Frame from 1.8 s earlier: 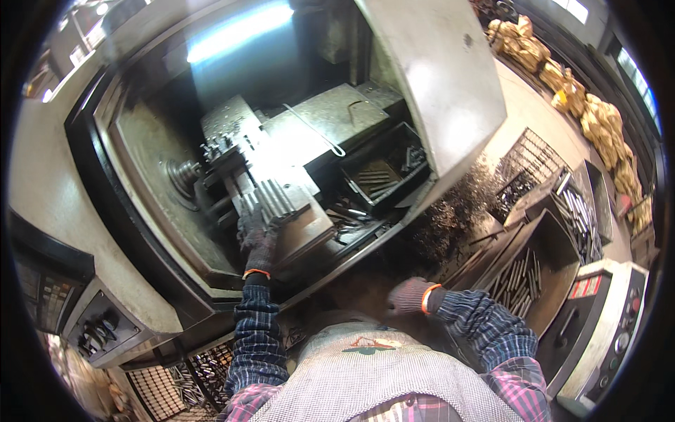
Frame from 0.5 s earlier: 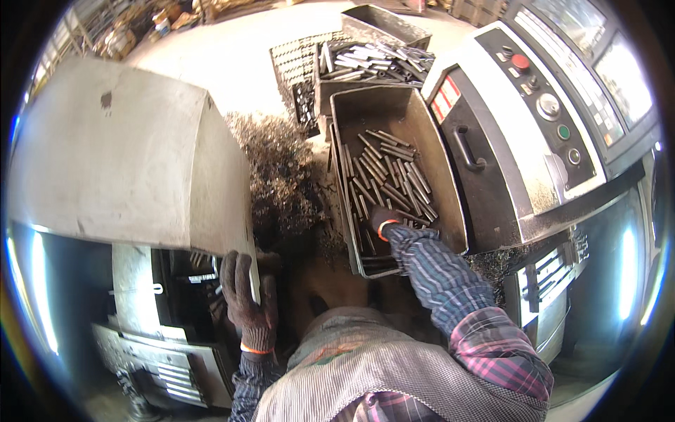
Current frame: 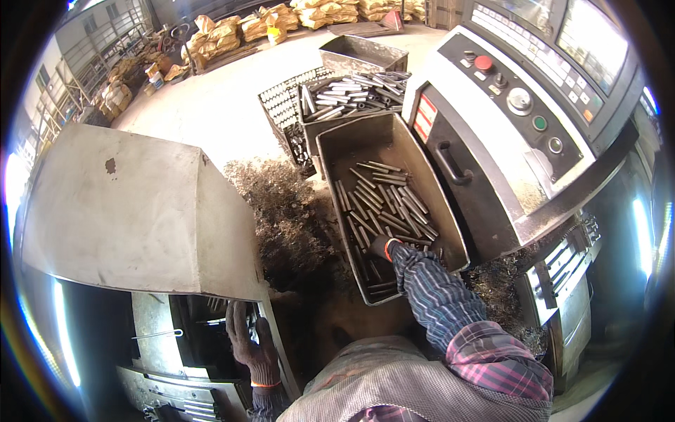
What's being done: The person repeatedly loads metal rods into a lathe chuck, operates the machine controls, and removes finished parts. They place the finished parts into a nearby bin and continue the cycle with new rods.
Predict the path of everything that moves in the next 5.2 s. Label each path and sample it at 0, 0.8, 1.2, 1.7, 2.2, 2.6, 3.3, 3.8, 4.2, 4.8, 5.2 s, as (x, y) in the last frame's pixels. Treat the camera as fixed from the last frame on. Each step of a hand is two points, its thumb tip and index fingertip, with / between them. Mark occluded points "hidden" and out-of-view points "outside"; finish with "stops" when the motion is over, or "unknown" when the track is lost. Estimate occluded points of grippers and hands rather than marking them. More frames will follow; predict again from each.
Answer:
hollow steel rod: hidden (525, 263) (561, 280) (584, 301) (566, 333) (577, 303) (570, 227) (565, 208) (565, 215) (567, 217) hidden
hollow steel rod: hidden hidden (588, 215) (588, 215) (595, 223) (600, 230) (532, 157) (509, 148) (523, 152) (534, 146) (548, 172)
left hand: (259, 319)/(238, 302) (517, 271)/(521, 247) (573, 280)/(581, 270) (571, 276)/(573, 269) (561, 213)/(563, 207) (582, 245)/(584, 243) (544, 156)/(528, 122) (515, 141)/(506, 110) (523, 141)/(522, 127) (529, 143)/(530, 121) (528, 174)/(532, 149)
right hand: (370, 255)/(371, 247) (514, 280)/(516, 261) (554, 286)/(555, 279) (588, 315)/(589, 314) (575, 347)/(573, 345) (586, 317)/(583, 315) (581, 231)/(575, 232) (566, 205)/(558, 209) (559, 219)/(570, 216) (553, 236)/(552, 235) (467, 279)/(469, 278)

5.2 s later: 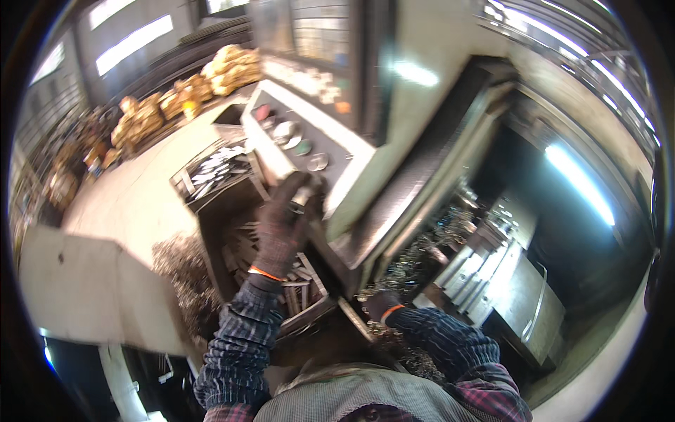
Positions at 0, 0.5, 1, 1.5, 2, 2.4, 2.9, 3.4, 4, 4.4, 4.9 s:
hollow steel rod: (301, 199) (165, 356) (146, 397) (141, 389) (128, 400) outside hidden hidden hidden hidden hidden
left hand: (313, 203)/(304, 177) (187, 349)/(187, 321) (115, 398)/(116, 394) unknown
right hand: (371, 308)/(375, 307) (271, 339)/(267, 325) (162, 394)/(161, 385) (142, 378)/(143, 372) (127, 390)/(128, 386) outside unknown

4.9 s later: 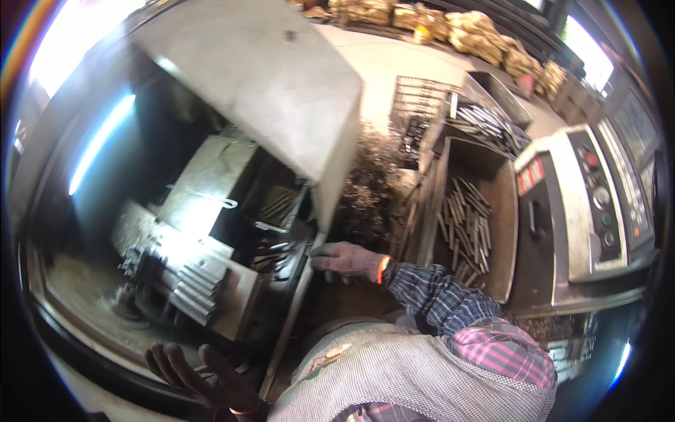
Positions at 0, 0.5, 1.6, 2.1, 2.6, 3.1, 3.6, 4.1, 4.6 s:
hollow steel rod: hidden hidden (437, 257) (497, 277) (528, 328) (581, 350) (529, 313) (484, 395) outside
left hand: (198, 352)/(167, 345) (330, 275)/(321, 252) (366, 235)/(363, 213) (432, 243)/(443, 219) (481, 275)/(491, 254) (510, 300)/(521, 284) (537, 320)/(550, 306) (560, 367)/(569, 361) (570, 334)/(571, 330)
right hand: (314, 265)/(312, 258) (474, 230)/(481, 234) (441, 270)/(444, 262) (491, 289)/(494, 277) (522, 335)/(525, 324) (580, 340)/(581, 347) (531, 318)/(531, 321) (483, 392)/(478, 396) outside

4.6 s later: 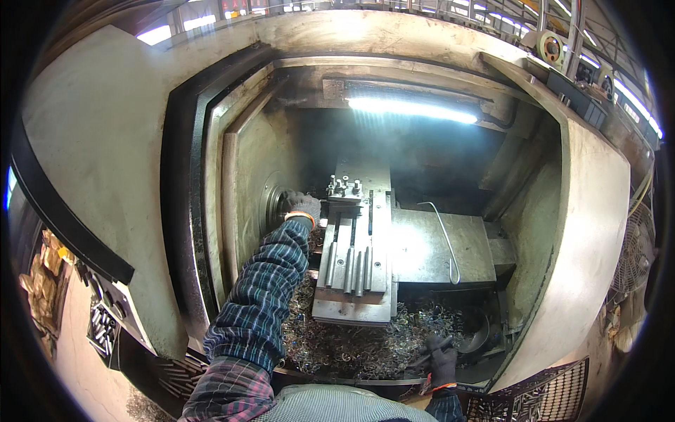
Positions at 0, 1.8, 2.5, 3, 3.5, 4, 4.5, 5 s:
hollow steel rod: hidden (124, 314) (138, 313) outside hidden hidden hidden hidden
hollow steel rod: (430, 353) (293, 195) hidden hidden hidden hidden hidden hidden
left hand: (318, 214)/(315, 209) (135, 303)/(110, 291) (145, 314)/(128, 299) outside unknown
right hand: (429, 338)/(425, 344) (296, 209)/(304, 187) (268, 229)/(257, 206) outside unknown

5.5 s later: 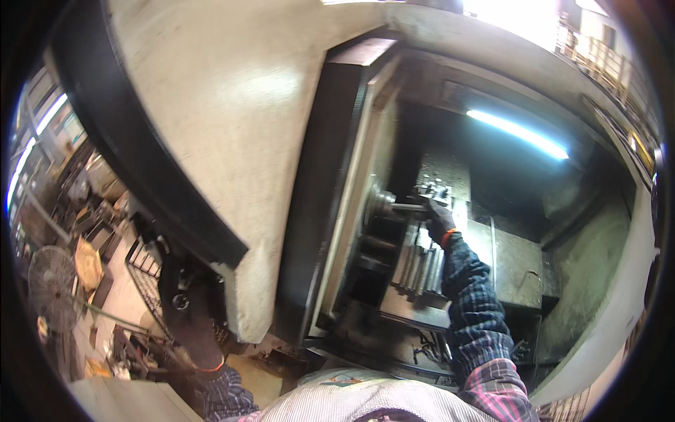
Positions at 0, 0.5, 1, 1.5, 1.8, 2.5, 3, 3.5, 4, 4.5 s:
hollow steel rod: (409, 208) (407, 210) (401, 204) (395, 197) (395, 197) (395, 197) (395, 197) hidden hidden hidden
hollow steel rod: (180, 301) (208, 311) (221, 322) (221, 363) (312, 367) (362, 354) (410, 323) hidden hidden hidden
left hand: (194, 283)/(172, 257) (203, 285)/(173, 267) (218, 295)/(195, 275) (242, 331)/(236, 318) (320, 370)/(319, 354) (365, 361)/(369, 352) (415, 312)/(430, 306) (398, 292)/(408, 262) (409, 256)/(407, 231) (475, 339)/(491, 307)
right hand: (431, 218)/(424, 200) (424, 220)/(418, 200) (389, 216)/(387, 203) (387, 216)/(394, 200) (318, 389)/(303, 327) (580, 366)/(580, 338) (449, 352)/(463, 336) outside outside outside

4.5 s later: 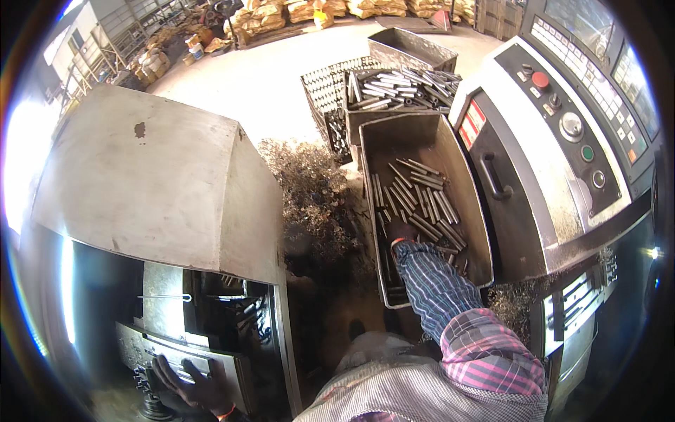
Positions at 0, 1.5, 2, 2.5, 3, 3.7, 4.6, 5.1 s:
hollow steel rod: hidden (599, 250) (599, 250) (599, 250) (599, 250) (600, 285) (561, 158) (573, 165)
hollow steel rod: hidden (521, 363) (523, 394) (572, 375) (575, 360) (595, 343) (589, 248) (589, 237)
left hand: (187, 361)/(159, 358) (566, 321)/(577, 310) (600, 273)/(607, 254) (586, 258)/(584, 253) (608, 254)/(609, 242) (600, 295)/(605, 285) (570, 158)/(562, 131) (582, 172)/(580, 146)
right hand: (390, 228)/(394, 228) (511, 368)/(517, 359) (515, 402)/(521, 396) (570, 374)/(570, 367) (570, 359)/(575, 356) (593, 336)/(597, 337) (592, 246)/(589, 246) (575, 252)/(587, 237)

